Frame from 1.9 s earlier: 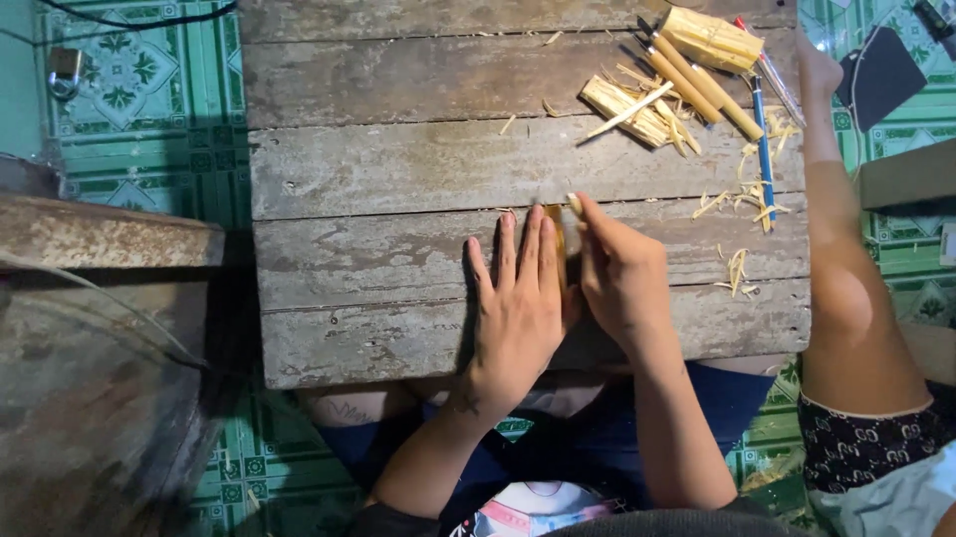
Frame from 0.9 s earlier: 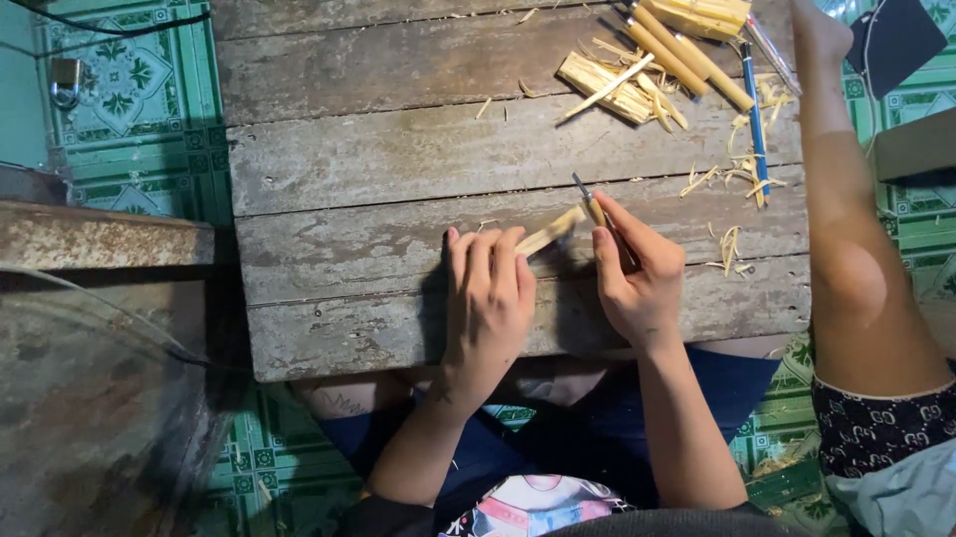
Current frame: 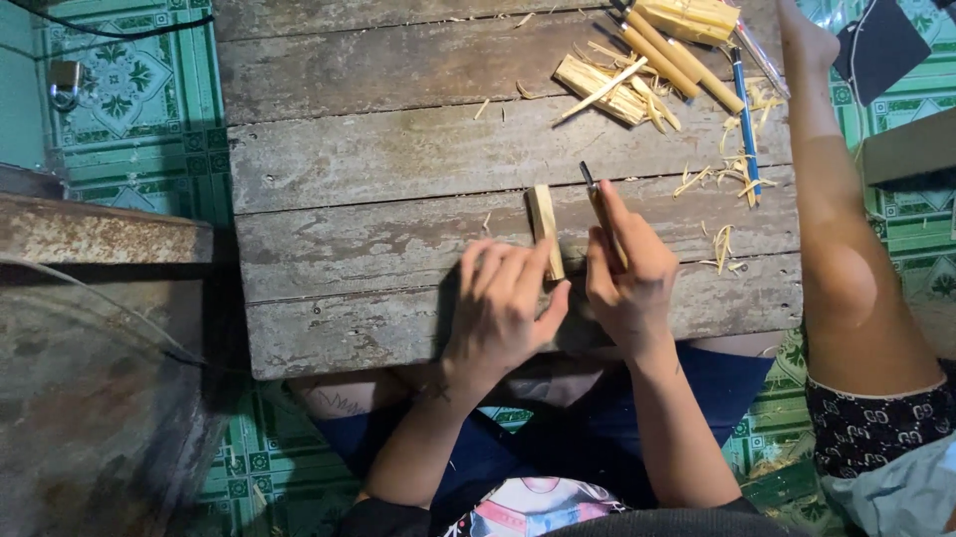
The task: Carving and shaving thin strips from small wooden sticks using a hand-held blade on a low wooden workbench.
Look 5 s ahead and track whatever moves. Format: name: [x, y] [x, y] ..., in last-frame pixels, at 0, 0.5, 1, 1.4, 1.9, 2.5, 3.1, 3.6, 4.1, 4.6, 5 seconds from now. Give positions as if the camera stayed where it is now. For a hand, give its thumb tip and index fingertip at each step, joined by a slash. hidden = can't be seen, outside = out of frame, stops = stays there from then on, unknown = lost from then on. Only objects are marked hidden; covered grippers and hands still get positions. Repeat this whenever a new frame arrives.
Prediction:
wood-handled carving knife: [600, 206] [573, 237] [562, 235] [560, 233] [559, 234] [555, 232] [548, 223] [569, 217] [564, 240] [561, 232] [564, 229]
left hand: [566, 278]/[551, 239] [568, 264]/[525, 208] [531, 272]/[528, 203] [524, 262]/[528, 200] [521, 260]/[528, 200] [512, 253]/[528, 199] [509, 253]/[526, 204] [518, 263]/[526, 206] [544, 258]/[531, 199] [547, 255]/[535, 198] [561, 259]/[533, 198]
right hand: [595, 226]/[596, 184] [581, 262]/[572, 221] [573, 263]/[562, 221] [568, 269]/[557, 219] [568, 267]/[556, 222] [565, 276]/[555, 212] [561, 270]/[550, 205] [573, 250]/[573, 196] [566, 271]/[564, 224] stops

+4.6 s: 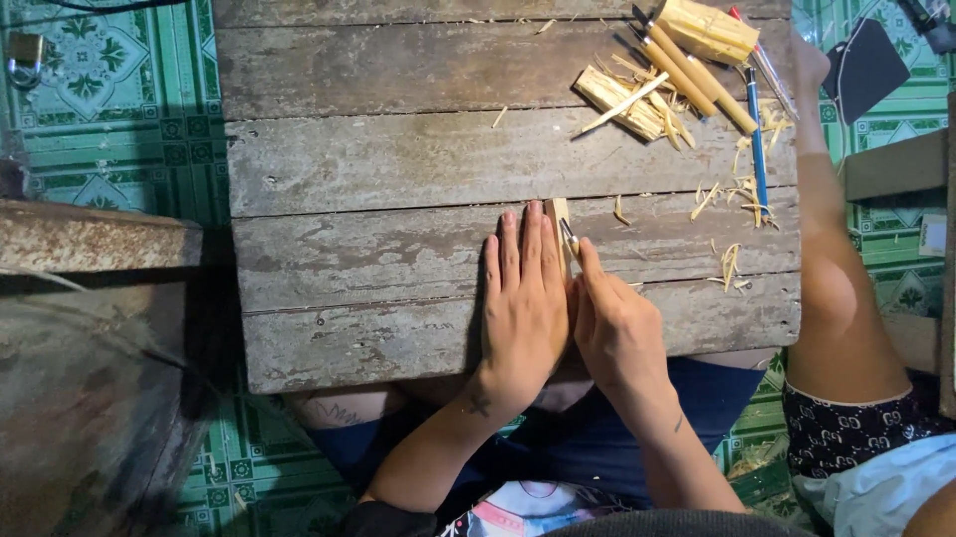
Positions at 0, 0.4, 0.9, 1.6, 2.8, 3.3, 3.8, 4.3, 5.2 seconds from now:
wood-handled carving knife: [577, 251] [579, 247] [573, 215] [588, 261] [586, 249] [583, 250] [579, 224] [594, 268] [588, 239]
left hand: [559, 271]/[550, 214] [573, 276]/[548, 214] [552, 275]/[548, 215] [577, 277]/[552, 214] [567, 278]/[553, 219] [552, 280]/[548, 224] [552, 282]/[550, 229] [578, 287]/[555, 221] [565, 282]/[558, 218]
right hand: [580, 282]/[579, 236] [580, 283]/[579, 237] [578, 244]/[573, 200] [602, 291]/[593, 250] [585, 277]/[585, 231] [586, 271]/[576, 239] [579, 249]/[575, 206] [603, 300]/[598, 256] [596, 270]/[594, 223]

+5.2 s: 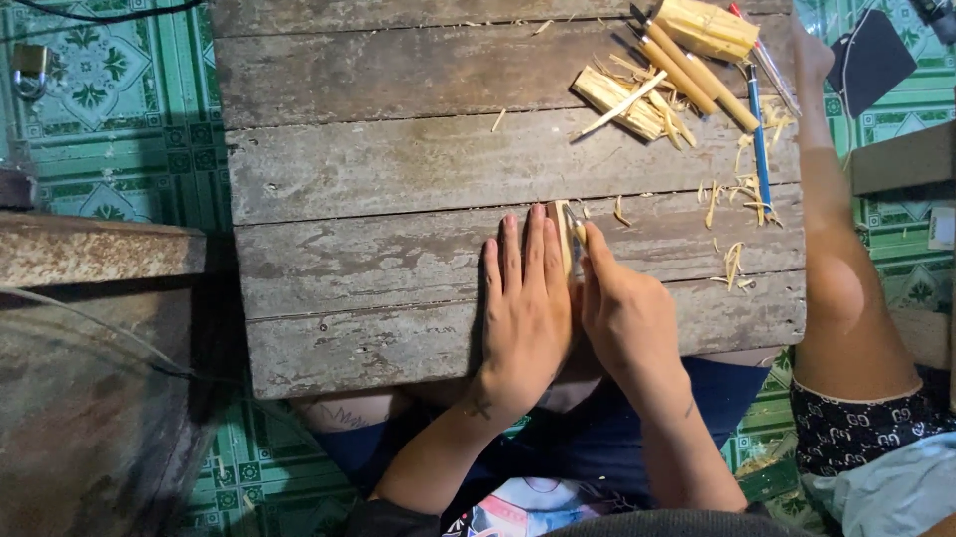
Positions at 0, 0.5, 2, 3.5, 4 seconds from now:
small rectangular wooden stick: [562, 243] [566, 243] [558, 249] [518, 177] [516, 180]
wood-handled carving knife: [581, 237] [588, 255] [695, 256] hidden hidden
left hand: [560, 280]/[551, 217] [577, 280]/[553, 217] [469, 281]/[480, 249] [532, 239]/[515, 158] [521, 192]/[504, 165]
right hand: [590, 268]/[587, 222] [599, 287]/[590, 239] [697, 293]/[689, 268] [574, 137]/[573, 206] [549, 116]/[560, 174]

